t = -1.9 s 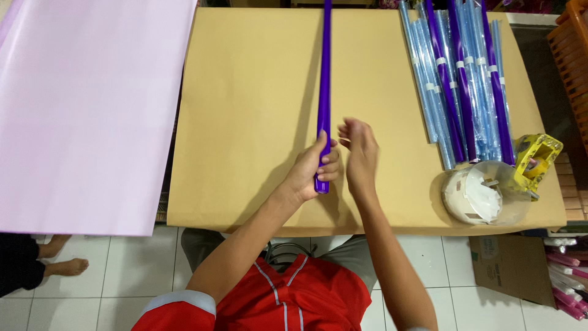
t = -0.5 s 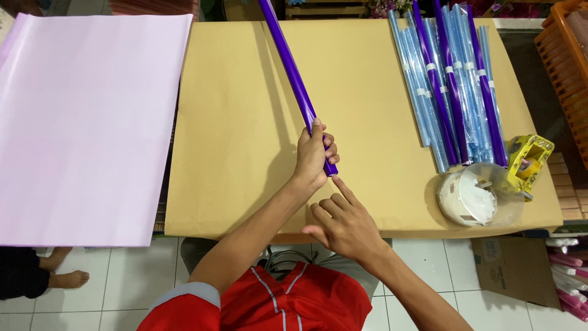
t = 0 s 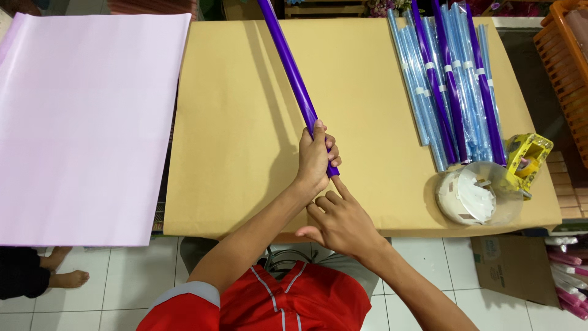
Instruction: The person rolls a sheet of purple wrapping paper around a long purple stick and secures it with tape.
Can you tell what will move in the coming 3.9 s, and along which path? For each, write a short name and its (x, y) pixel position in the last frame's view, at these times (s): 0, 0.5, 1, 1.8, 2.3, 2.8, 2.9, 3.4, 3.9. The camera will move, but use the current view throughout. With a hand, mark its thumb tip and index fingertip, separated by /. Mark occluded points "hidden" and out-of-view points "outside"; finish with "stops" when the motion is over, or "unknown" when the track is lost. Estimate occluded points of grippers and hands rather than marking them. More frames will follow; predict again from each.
right hand: (295, 231)/(311, 207) (295, 236)/(311, 213) (391, 181)/(359, 192) (386, 183)/(343, 214) (394, 172)/(363, 203) (300, 222)/(316, 218) (376, 183)/(329, 220) (293, 219)/(315, 209) (388, 182)/(331, 210)

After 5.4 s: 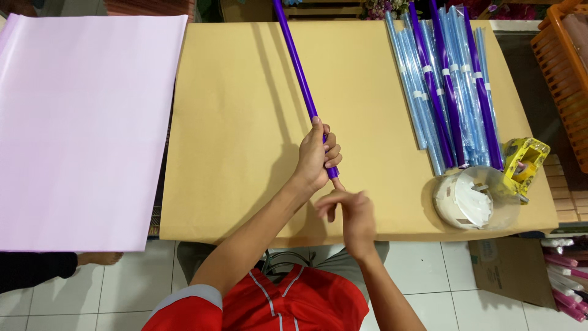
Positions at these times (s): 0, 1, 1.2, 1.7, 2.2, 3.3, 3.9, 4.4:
purple wrapping paper roll: (304, 87) (303, 88) (303, 88) (301, 93) (303, 92) (361, 127) (315, 111) (307, 101)
left hand: (314, 117)/(327, 130) (313, 118)/(325, 132) (308, 117)/(324, 131) (314, 128)/(327, 140) (336, 158)/(343, 167) (276, 153)/(276, 159) (304, 141)/(308, 150) (311, 96)/(314, 106)
right hand: (381, 184)/(323, 203) (303, 220)/(309, 218) (389, 178)/(335, 202) (357, 140)/(355, 132) (307, 108)/(305, 112) (386, 124)/(373, 121) (340, 151)/(334, 137) (309, 265)/(310, 254)

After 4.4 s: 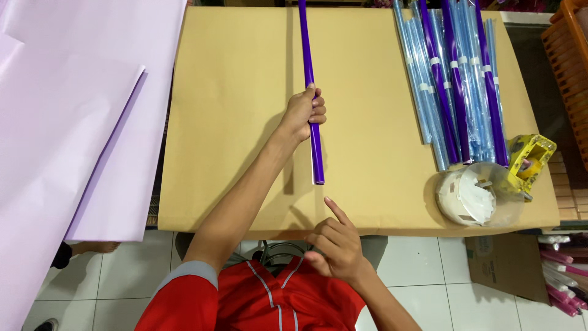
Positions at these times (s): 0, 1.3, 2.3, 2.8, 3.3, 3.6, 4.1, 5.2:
purple wrapping paper roll: (311, 89) (301, 85) (300, 85) (296, 84) (304, 86) stops
left hand: (314, 84)/(318, 95) (302, 80)/(311, 87) (299, 80)/(309, 85) (298, 80)/(307, 87) (301, 80)/(312, 87) (300, 82)/(310, 90) (304, 83)/(313, 91) (301, 84)/(310, 94)
right hand: (311, 255)/(312, 244) (354, 195)/(318, 212) (390, 173)/(358, 191) (292, 216)/(307, 204) (318, 211)/(303, 215) (322, 192)/(298, 207) (286, 218)/(304, 216) (377, 178)/(345, 185)

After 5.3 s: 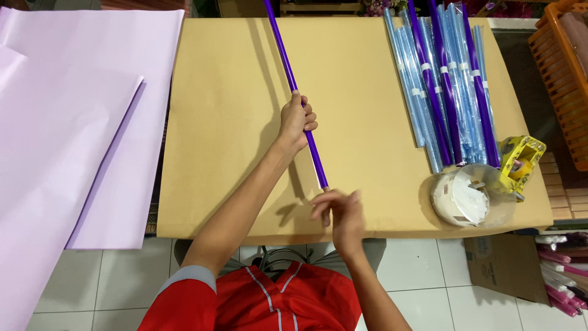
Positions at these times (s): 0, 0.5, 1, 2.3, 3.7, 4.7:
purple wrapping paper roll: (295, 93) (297, 96) (296, 95) (283, 91) (270, 113) (286, 126)
left hand: (296, 91)/(305, 101) (296, 94)/(306, 104) (294, 95)/(305, 105) (283, 93)/(295, 100) (230, 89)/(248, 95) (208, 111)/(224, 112)
right hand: (371, 185)/(320, 195) (364, 186)/(317, 198) (283, 220)/(291, 210) (322, 213)/(295, 212) (305, 137)/(310, 121) (286, 127)/(284, 125)

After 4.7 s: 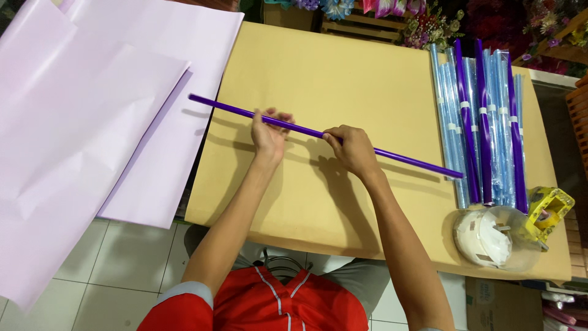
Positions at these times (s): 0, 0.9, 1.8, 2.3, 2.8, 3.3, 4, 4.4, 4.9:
purple wrapping paper roll: (323, 136) (345, 143) (444, 185) (492, 217) (497, 214) (485, 200) (365, 146) (357, 146) (361, 148)
small white tape strip: hidden hidden hidden hidden hidden (475, 220) (356, 152) (347, 152) (350, 152)
left hand: (252, 109)/(267, 113) (333, 141)/(333, 154) (434, 190)/(420, 188) (486, 225)/(476, 216) (483, 221)/(474, 213) (467, 204)/(458, 204) (348, 155)/(346, 158) (343, 150)/(339, 157) (343, 146)/(341, 160)
right hand: (324, 137)/(321, 135) (338, 145)/(340, 138) (480, 218)/(476, 213) (472, 240)/(473, 235) (493, 232)/(491, 228) (474, 218)/(475, 213) (359, 155)/(359, 154) (349, 155)/(360, 148) (351, 155)/(355, 152)

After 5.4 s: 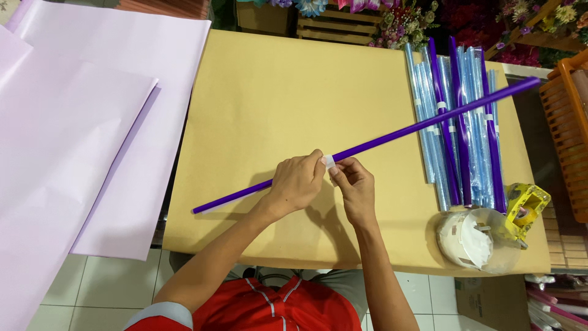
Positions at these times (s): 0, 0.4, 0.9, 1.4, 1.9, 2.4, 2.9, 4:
left hand: (318, 157)/(320, 170) (320, 156)/(322, 175) (324, 162)/(321, 174) (324, 162)/(323, 163) (322, 152)/(321, 168) (320, 156)/(319, 172) (323, 151)/(324, 152) (323, 155)/(322, 171)
right hand: (329, 168)/(333, 161) (330, 163)/(331, 149) (325, 164)/(328, 156) (331, 157)/(332, 160) (329, 162)/(331, 160) (326, 161)/(327, 153) stops

